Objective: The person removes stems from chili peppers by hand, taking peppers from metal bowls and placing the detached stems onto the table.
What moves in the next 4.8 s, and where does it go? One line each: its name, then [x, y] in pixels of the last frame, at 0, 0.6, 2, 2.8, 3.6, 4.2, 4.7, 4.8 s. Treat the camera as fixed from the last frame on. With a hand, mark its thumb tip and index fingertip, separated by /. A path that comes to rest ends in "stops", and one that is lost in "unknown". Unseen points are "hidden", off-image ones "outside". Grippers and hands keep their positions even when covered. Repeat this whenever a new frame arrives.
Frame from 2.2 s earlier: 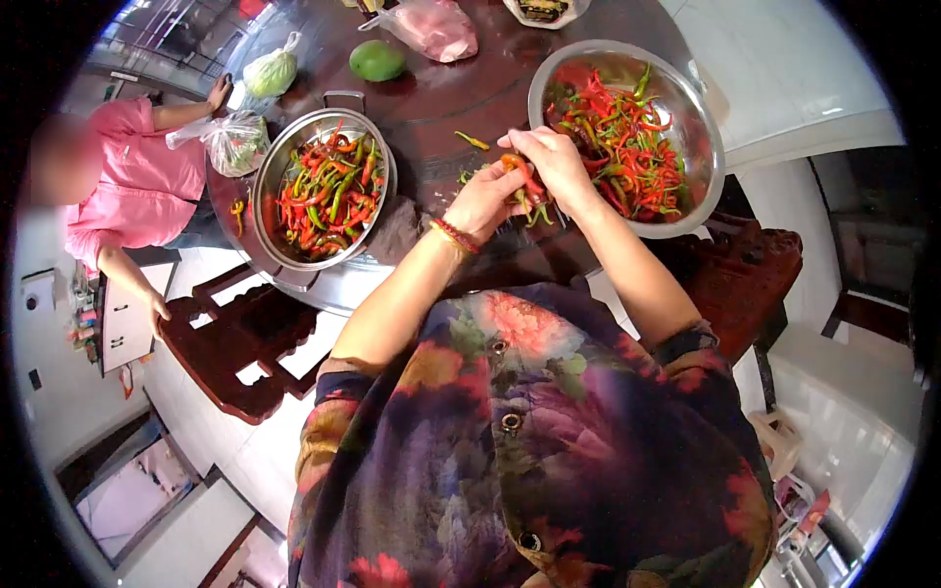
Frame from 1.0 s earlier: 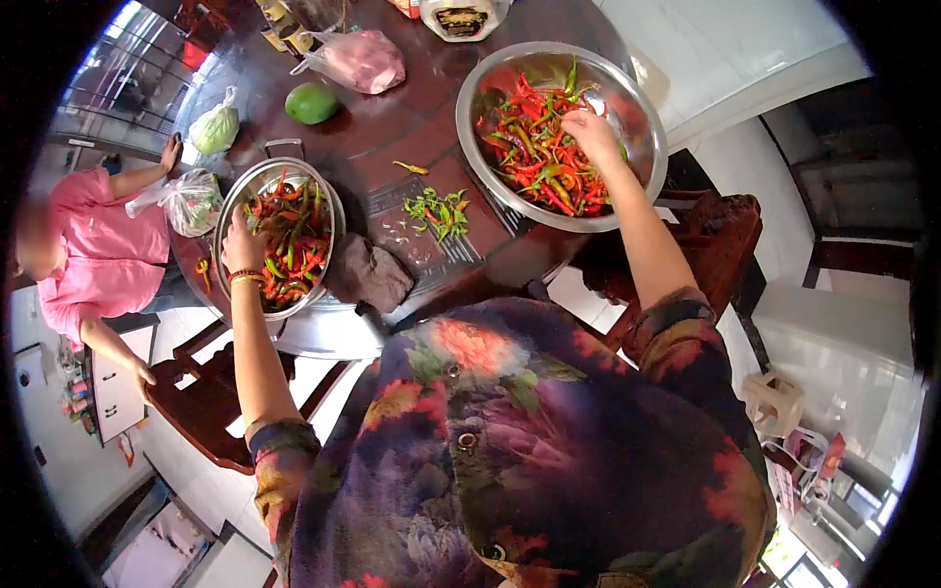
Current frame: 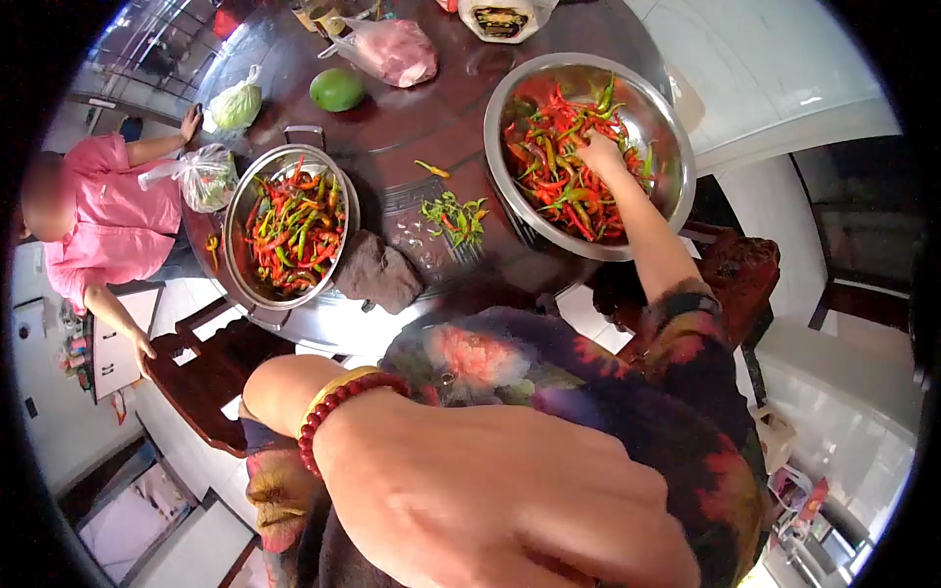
curved orange-red chili: hidden [506, 221] hidden [472, 231] stops
long orange-red chili: hidden hidden hidden [558, 149] [426, 206] [379, 251] [271, 267] [240, 281]
left hand: outside [517, 355]/[543, 323] [475, 226]/[473, 220] [463, 196]/[462, 181] [423, 214]/[420, 203] [367, 229]/[381, 223] [249, 258]/[254, 250] [220, 275]/[220, 270]
right hand: [574, 152]/[588, 131] [579, 157]/[579, 144] [584, 158]/[589, 154] [586, 104]/[578, 111] [443, 204]/[450, 205] [432, 209]/[423, 221] [456, 220]/[453, 201] [465, 229]/[463, 217]

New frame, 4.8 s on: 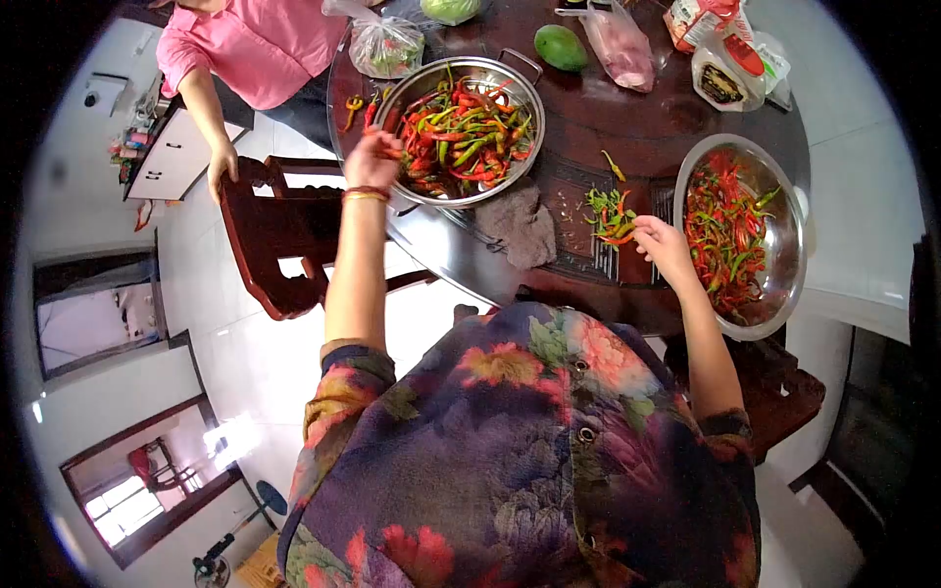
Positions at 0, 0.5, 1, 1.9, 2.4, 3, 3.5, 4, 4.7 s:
curved orange-red chili: [620, 238] [620, 238] [630, 238] [628, 230] [627, 225] [652, 227] hidden hidden hidden
long orange-red chili: [390, 148] [360, 108] hidden hidden hidden hidden hidden hidden hidden
olive-green chili: hidden hidden hidden [730, 272] [710, 271] [681, 258] [647, 268] [640, 269] [593, 243]
left hand: [372, 131]/[376, 126] [343, 101]/[348, 105] [366, 100]/[362, 91] [632, 235]/[625, 226] [633, 214]/[640, 224] [568, 179]/[578, 191] [471, 141]/[474, 141] [431, 107]/[426, 104] [597, 205]/[580, 211]
right hand: [637, 234]/[636, 223] [648, 281]/[655, 269] [653, 237]/[650, 226] [733, 250]/[726, 257] [707, 249]/[703, 249] [676, 214]/[673, 223] [648, 255]/[644, 246] [646, 246]/[625, 251] [601, 249]/[592, 237]

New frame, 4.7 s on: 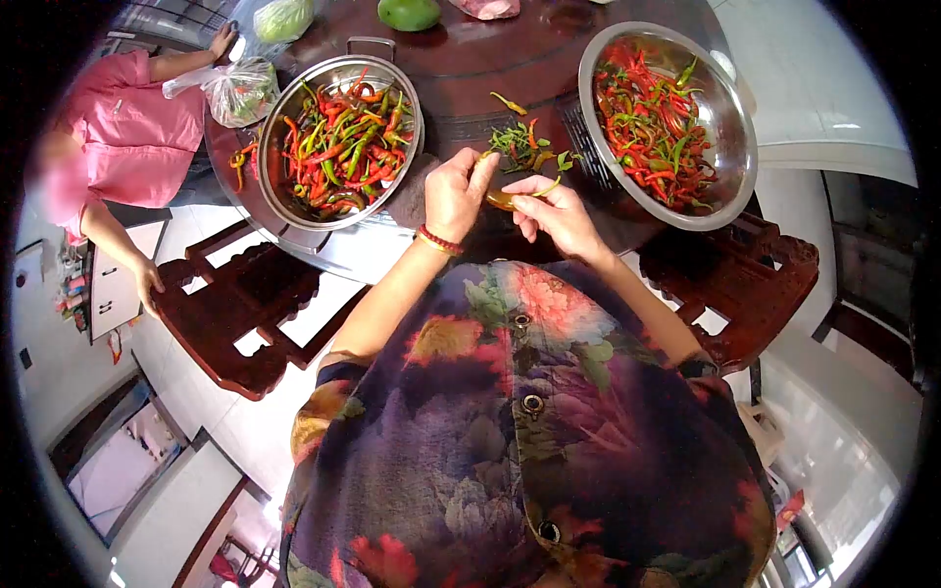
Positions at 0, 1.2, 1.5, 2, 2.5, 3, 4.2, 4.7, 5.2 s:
olive-green chili: [507, 200] [333, 155] hidden hidden hidden hidden hidden hidden hidden
bright red chili: hidden hidden [681, 119] [646, 204] [607, 211] [550, 224] hidden hidden hidden
bunch of long yellow-green and red chilies: hidden hidden hidden hidden hidden hidden hidden [667, 105] [665, 139]
left hand: [494, 159]/[481, 172] [341, 155]/[334, 146] [450, 147]/[454, 144] [641, 183]/[635, 178] [596, 186]/[592, 181] [571, 192]/[567, 223] [313, 110]/[309, 109] [357, 100]/[352, 84] [658, 148]/[650, 135]
right hand: [517, 203]/[505, 194] [647, 116]/[646, 107] [711, 100]/[699, 100] [656, 164]/[644, 167] [606, 184]/[612, 190] [608, 199]/[603, 220] [673, 93]/[664, 77] [688, 113]/[689, 96] [665, 142]/[662, 129]

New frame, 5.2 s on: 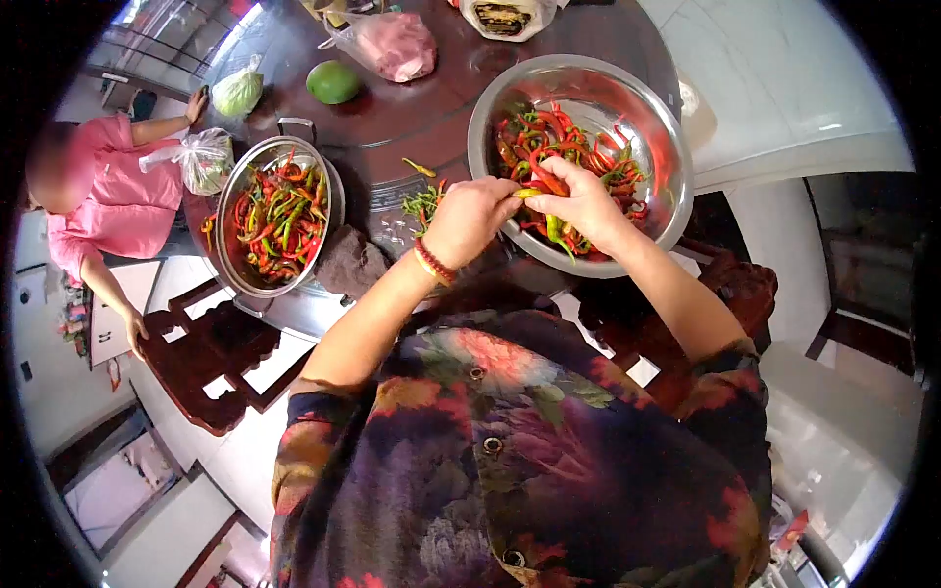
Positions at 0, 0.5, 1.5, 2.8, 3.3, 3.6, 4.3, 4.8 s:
bunch of long yellow-green and red chilies: [544, 188] [536, 209] [518, 187] [231, 188] [265, 204] hidden hidden hidden
small bunch of red chilies: hidden hidden hidden hidden [589, 104] [612, 125] [523, 233] [352, 206]
left hand: [520, 204]/[515, 190] [486, 214]/[486, 206] [498, 199]/[496, 175] [249, 194]/[236, 192] [245, 213]/[233, 200] [316, 188]/[319, 176] [519, 206]/[532, 203] [338, 175]/[348, 175]
right hand: [529, 195]/[531, 180] [553, 170]/[544, 171] [524, 170]/[509, 176] [566, 131]/[578, 106] [578, 118]/[580, 112] [618, 116]/[597, 113] [510, 225]/[498, 223] [593, 138]/[591, 134]

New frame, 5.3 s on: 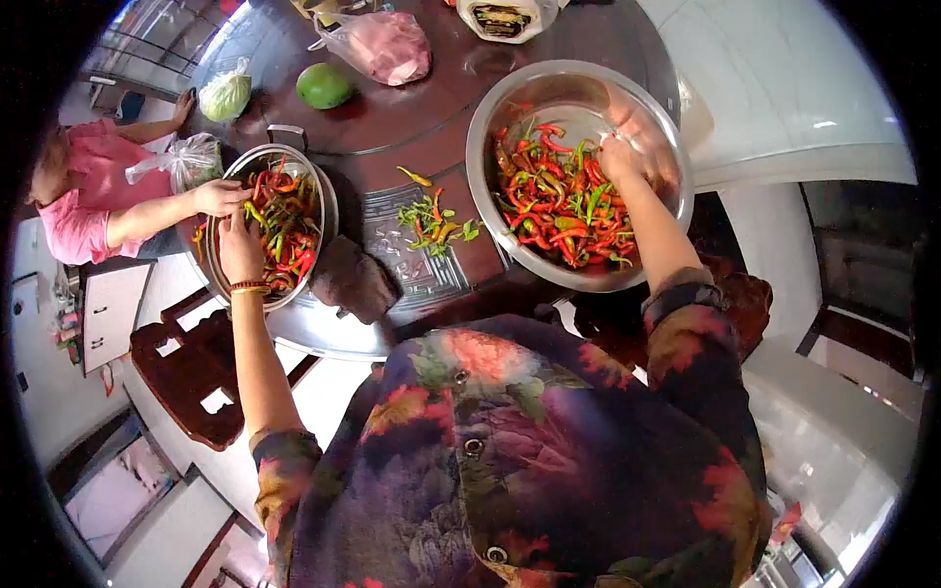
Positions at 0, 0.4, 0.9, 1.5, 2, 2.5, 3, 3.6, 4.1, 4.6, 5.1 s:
red chili with green end: hidden hidden hidden [541, 141] [430, 229] [465, 234] [477, 244] [480, 244] [482, 265] [447, 246] [456, 264]
left hand: [255, 219]/[244, 209] [261, 238]/[244, 218] [277, 269]/[247, 241] [194, 258]/[193, 258] [390, 232]/[401, 217] [431, 238]/[439, 223] [447, 257]/[453, 227] [450, 254]/[448, 227] [449, 271]/[459, 256] [447, 258]/[442, 247] [456, 266]/[465, 264]
right hand: [605, 151]/[609, 146] [572, 129]/[577, 121] [557, 136]/[563, 122] [556, 148]/[559, 138] [446, 223]/[447, 242] [462, 237]/[451, 229] [465, 247]/[456, 249] [464, 254]/[462, 241] [456, 276]/[456, 259] [458, 247]/[453, 241] [440, 249]/[427, 244]

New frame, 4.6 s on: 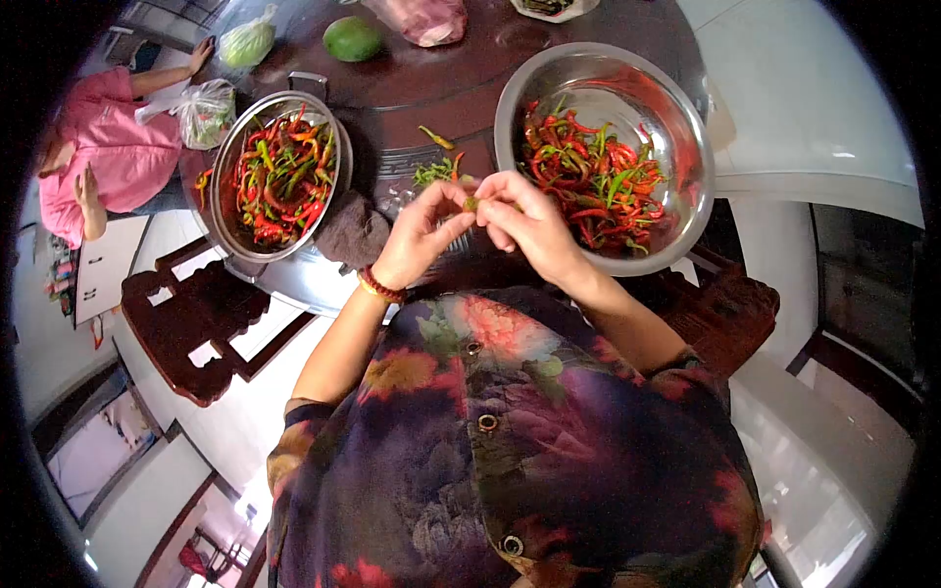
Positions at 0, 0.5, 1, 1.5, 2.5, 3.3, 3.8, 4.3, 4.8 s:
red chili with green end: [473, 204] [478, 226] [245, 168] hidden hidden hidden hidden hidden hidden
handful of dark red and green chilies: hidden hidden hidden hidden [584, 197] [553, 178] [537, 156] [513, 151] [466, 144]
slender olive-green chili: hidden hidden hidden hidden hidden [600, 184] [610, 168] [578, 179] [539, 194]
left hand: [472, 217]/[467, 204] [477, 228]/[486, 227] [256, 179]/[245, 181] [251, 191]/[230, 181] [572, 166]/[579, 162] [571, 178]/[577, 162] [548, 177]/[550, 157] [526, 168]/[527, 153] [476, 162]/[475, 143]
right hand: [487, 206]/[481, 199] [464, 208]/[450, 201] [537, 140]/[557, 104] [581, 141]/[581, 131] [603, 183]/[585, 181] [609, 149]/[592, 133] [603, 133]/[593, 115] [564, 155]/[565, 159] [501, 140]/[496, 142]

